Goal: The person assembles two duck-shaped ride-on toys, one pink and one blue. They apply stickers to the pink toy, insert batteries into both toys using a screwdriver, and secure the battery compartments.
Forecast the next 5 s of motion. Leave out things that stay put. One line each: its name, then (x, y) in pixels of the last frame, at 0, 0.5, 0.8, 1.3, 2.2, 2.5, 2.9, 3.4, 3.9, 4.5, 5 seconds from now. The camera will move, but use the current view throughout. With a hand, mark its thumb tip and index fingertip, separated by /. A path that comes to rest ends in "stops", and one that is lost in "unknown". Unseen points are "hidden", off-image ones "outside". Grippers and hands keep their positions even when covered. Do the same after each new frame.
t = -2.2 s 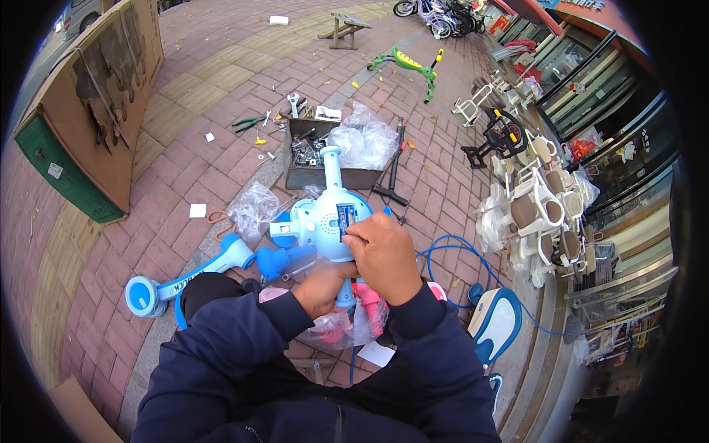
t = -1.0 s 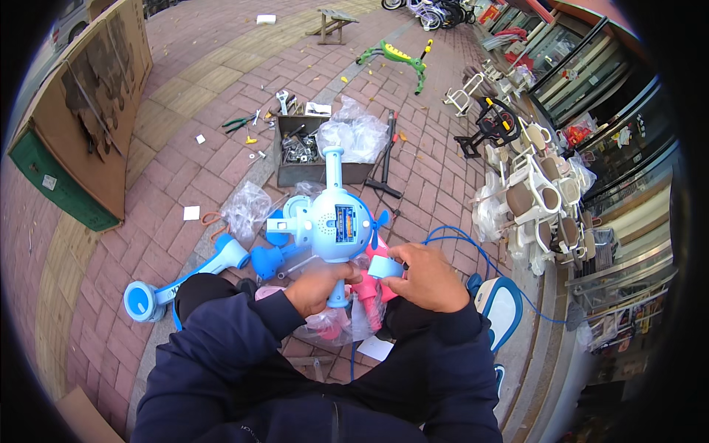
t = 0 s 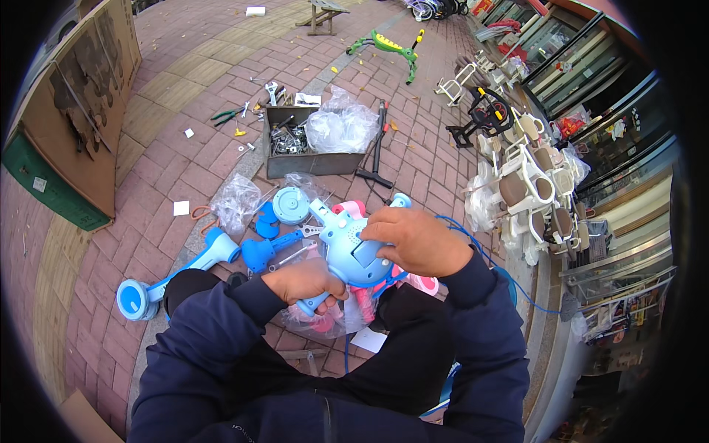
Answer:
light blue duck-head handlebar: (354, 250) (354, 245) (354, 236) (344, 236) (325, 200) (308, 189) (296, 180) (286, 171) (277, 161) (269, 154) (270, 151)
orange-handled screwdriver: hidden hidden hidden hidden (392, 236) (386, 224) (380, 215) (373, 212) (360, 209) (355, 209) (353, 210)
left hand: (344, 295)/(342, 296) (342, 290)/(333, 296) (352, 278)/(342, 247) (346, 247)/(338, 220) (331, 222)/(307, 194) (315, 210)/(289, 187) (308, 202)/(276, 175) (303, 194)/(270, 169) (295, 186)/(260, 158) (288, 180)/(250, 148) (288, 178)/(251, 145)
right hand: (384, 255)/(367, 237) (374, 248)/(380, 204) (368, 254)/(379, 205) (369, 246)/(381, 202) (396, 251)/(422, 220) (393, 239)/(423, 208) (391, 230)/(415, 207) (392, 218)/(408, 207) (378, 230)/(393, 212) (372, 234)/(387, 213) (374, 233)/(381, 215)

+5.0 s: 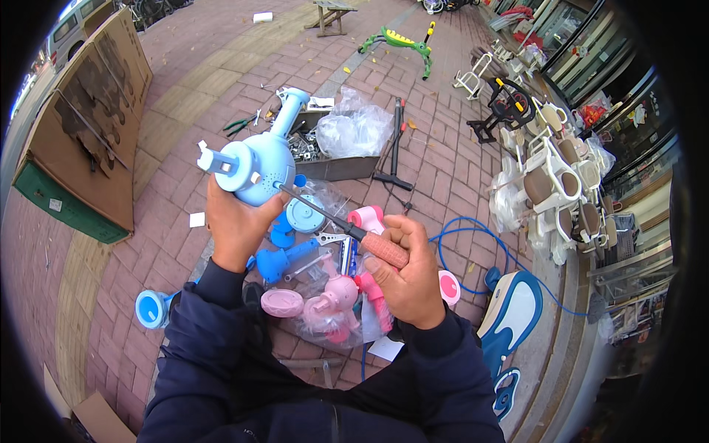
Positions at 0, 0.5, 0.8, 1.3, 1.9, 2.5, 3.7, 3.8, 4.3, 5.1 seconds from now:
light blue duck-head handlebar: (263, 167) (268, 170) (267, 169) (269, 170) (272, 173) (271, 172) (276, 177) (278, 177) (281, 181) (350, 245)
orange-handled screwdriver: (349, 228) (346, 239) (345, 240) (343, 243) (348, 245) (344, 244) (348, 247) (346, 252) (348, 257) hidden
left hand: (283, 194)/(244, 162) (284, 198)/(245, 163) (283, 200)/(245, 159) (283, 200)/(245, 158) (282, 200)/(246, 161) (286, 203)/(248, 159) (287, 208)/(249, 159) (289, 210)/(252, 160) (291, 215)/(253, 164) (335, 248)/(353, 243)
right hand: (372, 252)/(381, 232) (356, 261)/(367, 231) (353, 266)/(360, 236) (352, 266)/(362, 236) (354, 271)/(359, 244) (356, 268)/(358, 246) (355, 264)/(357, 243) (353, 263)/(353, 244) (352, 269)/(346, 254) (323, 284)/(325, 281)

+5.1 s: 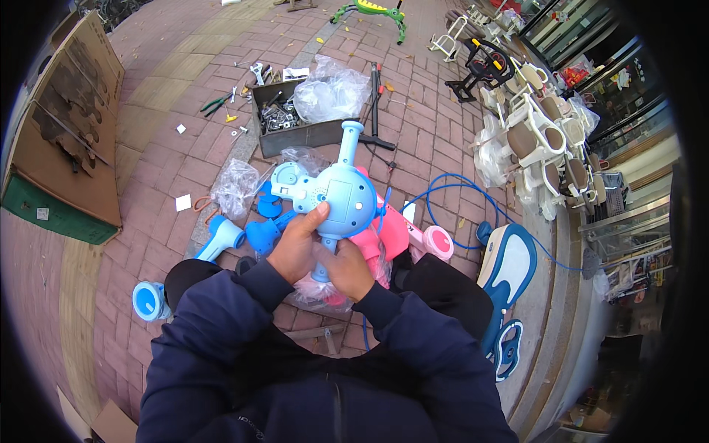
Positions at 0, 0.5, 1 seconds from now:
light blue duck-head handlebar: (338, 200) (381, 242) (372, 269)
left hand: (323, 202)/(340, 199) (294, 185)/(297, 184) (148, 154)/(162, 146)
right hand: (314, 243)/(316, 241) (383, 267)/(388, 269) (382, 293)/(392, 293)

